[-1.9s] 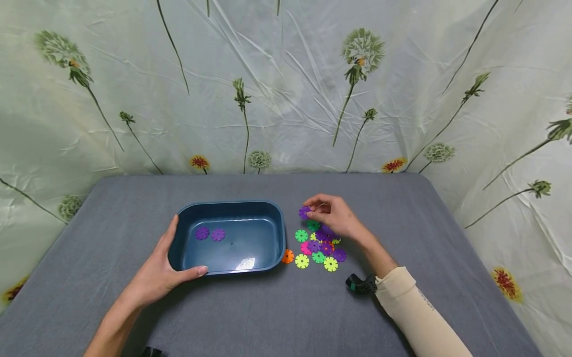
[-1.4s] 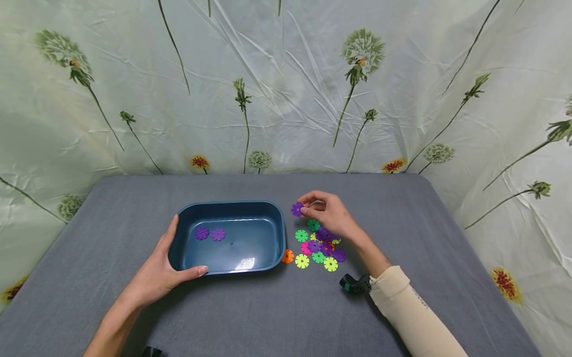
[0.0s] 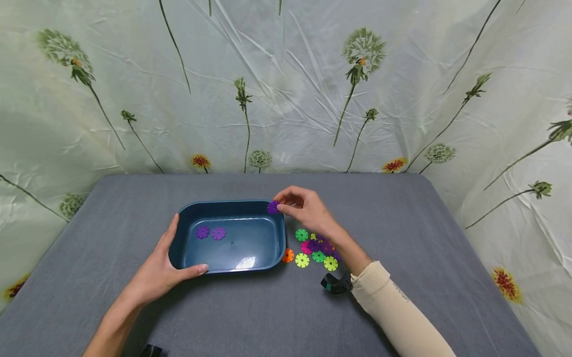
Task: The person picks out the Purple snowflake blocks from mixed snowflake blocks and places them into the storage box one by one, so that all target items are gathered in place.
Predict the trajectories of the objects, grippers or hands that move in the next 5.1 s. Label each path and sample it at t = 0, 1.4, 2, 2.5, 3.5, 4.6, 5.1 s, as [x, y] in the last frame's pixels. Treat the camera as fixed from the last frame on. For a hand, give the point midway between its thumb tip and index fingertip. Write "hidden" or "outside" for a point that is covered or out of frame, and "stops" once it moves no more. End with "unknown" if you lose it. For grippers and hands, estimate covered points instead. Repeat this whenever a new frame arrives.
purple snowflake block: [273, 207] [253, 213] [245, 218] [239, 221] [235, 226] [235, 232] [233, 235]
right hand: [273, 205] [252, 212] [243, 216] [238, 220] [233, 224] stops

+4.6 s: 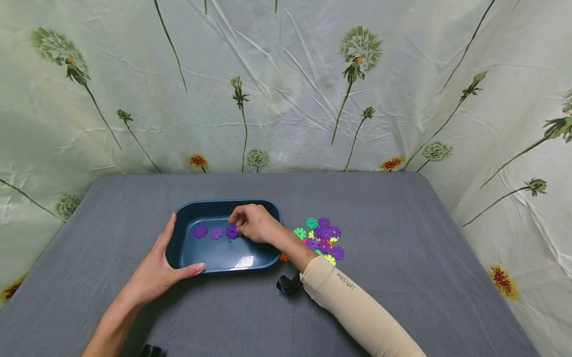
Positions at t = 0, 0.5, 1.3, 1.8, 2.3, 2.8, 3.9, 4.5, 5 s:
right hand: [230, 229] [230, 226] [240, 216] [251, 211] [262, 209] [278, 208] [310, 209] [320, 219] [319, 221]

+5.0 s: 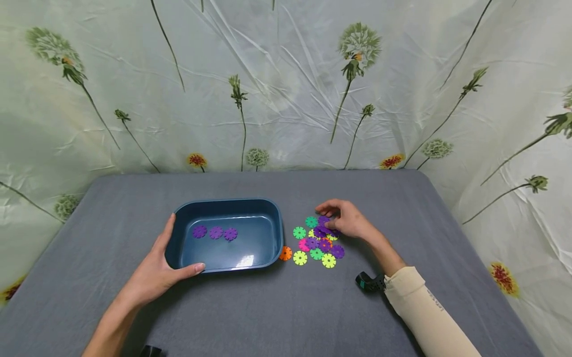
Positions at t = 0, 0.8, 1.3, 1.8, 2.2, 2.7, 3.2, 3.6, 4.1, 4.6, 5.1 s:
purple snowflake block: [324, 220] [324, 218] [318, 215] [308, 213] [303, 212] [294, 210] [283, 206] [272, 207] [260, 211] [251, 219] [246, 225]
right hand: [319, 220] [322, 217] [316, 216] [308, 212] [303, 211] [294, 209] [283, 204] [273, 205] [260, 210] [250, 218] [244, 224]

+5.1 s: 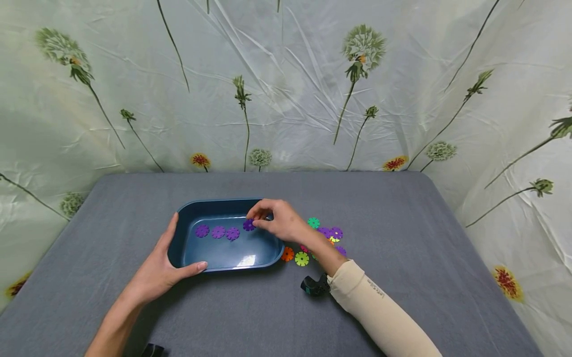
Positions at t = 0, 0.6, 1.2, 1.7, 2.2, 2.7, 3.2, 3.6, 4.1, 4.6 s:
right hand: [247, 224] [246, 229] [246, 227] [249, 224] [261, 216] [274, 211] [285, 212] [295, 213] [309, 219] [316, 226]

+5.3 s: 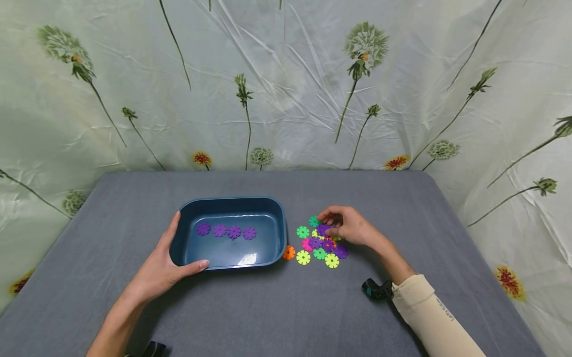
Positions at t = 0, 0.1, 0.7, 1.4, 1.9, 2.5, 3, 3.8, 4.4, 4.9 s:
purple snowflake block: [324, 230] [323, 230] [322, 229] [310, 223] [300, 218] [291, 210] [281, 212] [266, 220] [261, 227] [263, 232]
right hand: [320, 230] [320, 229] [320, 230] [306, 223] [298, 218] [291, 209] [281, 210] [265, 219] [259, 227] [259, 231]

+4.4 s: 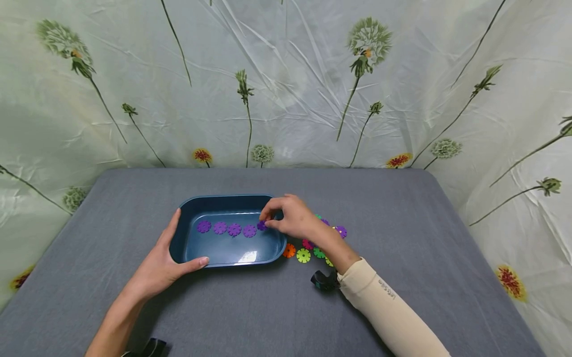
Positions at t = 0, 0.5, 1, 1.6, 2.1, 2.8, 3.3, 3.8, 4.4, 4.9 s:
right hand: [259, 225] [260, 229] [260, 222] [269, 211] [281, 209] [297, 211] [307, 212] [319, 214] [320, 226] [321, 227]

